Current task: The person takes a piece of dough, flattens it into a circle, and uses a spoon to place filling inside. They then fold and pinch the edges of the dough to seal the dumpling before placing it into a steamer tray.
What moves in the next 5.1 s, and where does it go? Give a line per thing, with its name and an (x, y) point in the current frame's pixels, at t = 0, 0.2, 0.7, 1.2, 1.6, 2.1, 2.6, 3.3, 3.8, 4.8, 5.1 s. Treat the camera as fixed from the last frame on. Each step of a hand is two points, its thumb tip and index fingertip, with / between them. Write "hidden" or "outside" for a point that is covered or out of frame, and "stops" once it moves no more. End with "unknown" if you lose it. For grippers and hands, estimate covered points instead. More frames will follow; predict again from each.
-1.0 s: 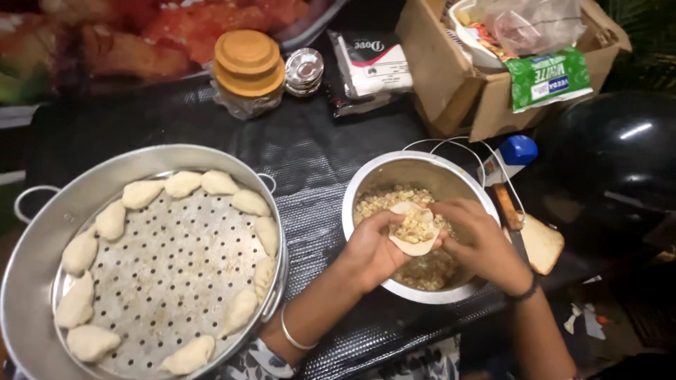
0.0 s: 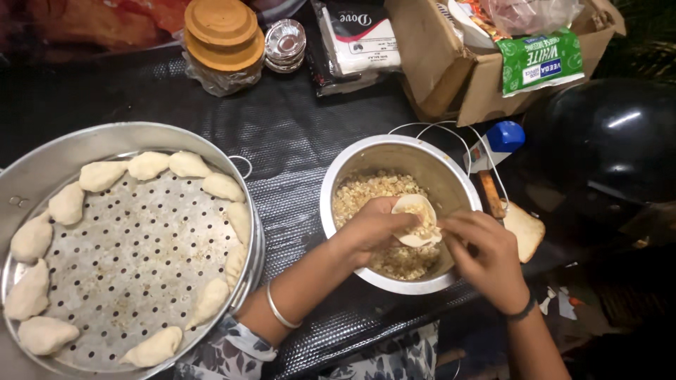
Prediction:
dough dumpling with filling: (416, 221) (416, 223) (422, 223) (422, 233) (419, 227) (420, 233) (418, 228) (422, 230) (422, 231) stops
left hand: (419, 218)/(427, 212) (422, 220)/(428, 215) (430, 239)/(428, 208) (430, 238)/(434, 221) (424, 231)/(431, 219) (422, 233)/(432, 217) (424, 234)/(432, 214) (427, 224)/(439, 215) (421, 233)/(440, 219) (421, 231)/(441, 205) (416, 236)/(441, 206)
right hand: (446, 238)/(441, 221) (439, 249)/(438, 229) (449, 244)/(447, 229) (446, 242)/(447, 229) (448, 242)/(443, 229) (439, 237)/(442, 226) (441, 235)/(440, 221) (445, 239)/(444, 227) (434, 240)/(440, 223) (434, 244)/(437, 228) (431, 245)/(435, 231)

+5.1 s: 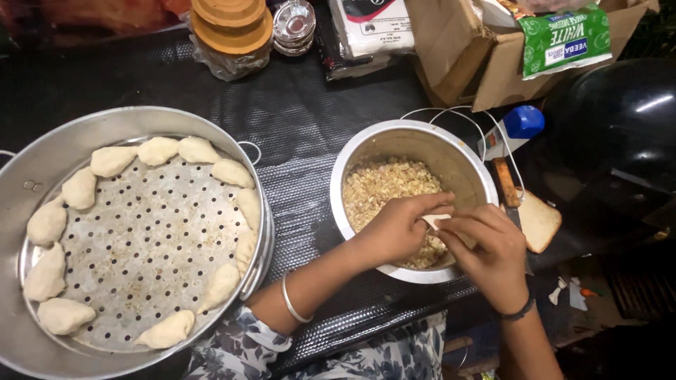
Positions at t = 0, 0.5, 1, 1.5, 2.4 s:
dough dumpling with filling: (435, 222) (436, 212) (439, 213) (441, 219) (448, 228)
left hand: (424, 225)/(452, 194) (416, 211)/(437, 183) (426, 213)/(441, 189) (425, 216)/(445, 186) (426, 190)/(434, 167)
right hand: (440, 233)/(445, 219) (434, 231)/(439, 213) (445, 228)/(444, 217) (444, 232)/(447, 221) (457, 229)/(464, 220)

